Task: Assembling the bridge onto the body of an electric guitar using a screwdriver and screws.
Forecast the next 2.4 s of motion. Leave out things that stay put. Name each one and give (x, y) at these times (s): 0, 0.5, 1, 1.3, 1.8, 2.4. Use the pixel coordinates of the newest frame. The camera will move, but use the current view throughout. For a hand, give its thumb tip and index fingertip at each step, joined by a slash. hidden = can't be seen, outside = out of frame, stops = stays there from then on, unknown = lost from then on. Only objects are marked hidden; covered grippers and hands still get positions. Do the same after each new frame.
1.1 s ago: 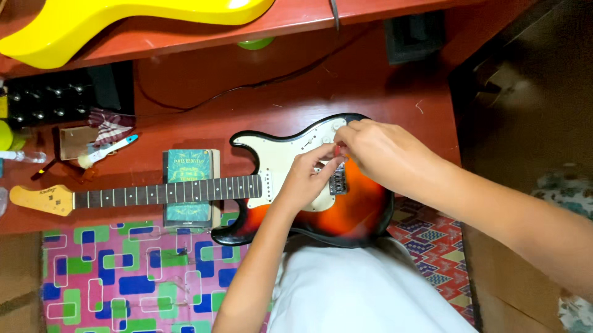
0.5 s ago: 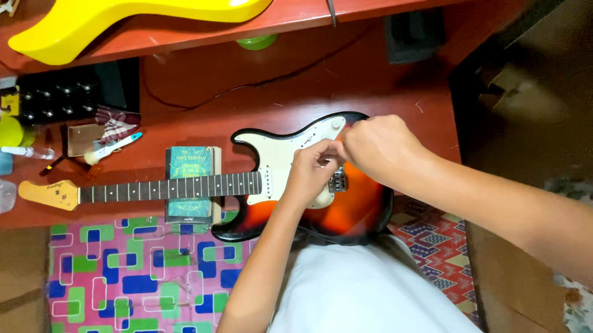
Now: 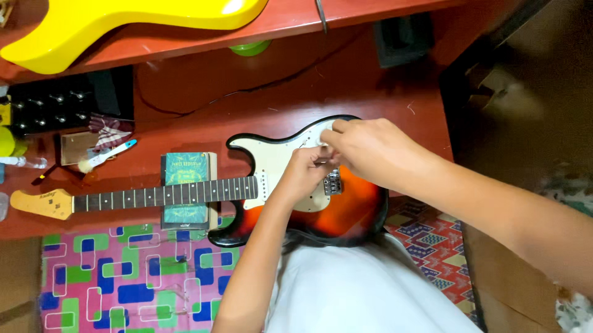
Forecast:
red-handled screwdriver: (331, 155) (331, 156) (337, 158) (337, 160) (332, 157) (135, 173)
left hand: (334, 164)/(342, 161) (332, 163)/(339, 157) (337, 169)/(345, 150) (333, 165)/(343, 153) (331, 161)/(346, 158) (145, 178)/(156, 169)
right hand: (343, 159)/(338, 148) (343, 157)/(340, 149) (346, 161)/(355, 159) (354, 165)/(353, 158) (336, 154)/(360, 153) (150, 186)/(153, 174)

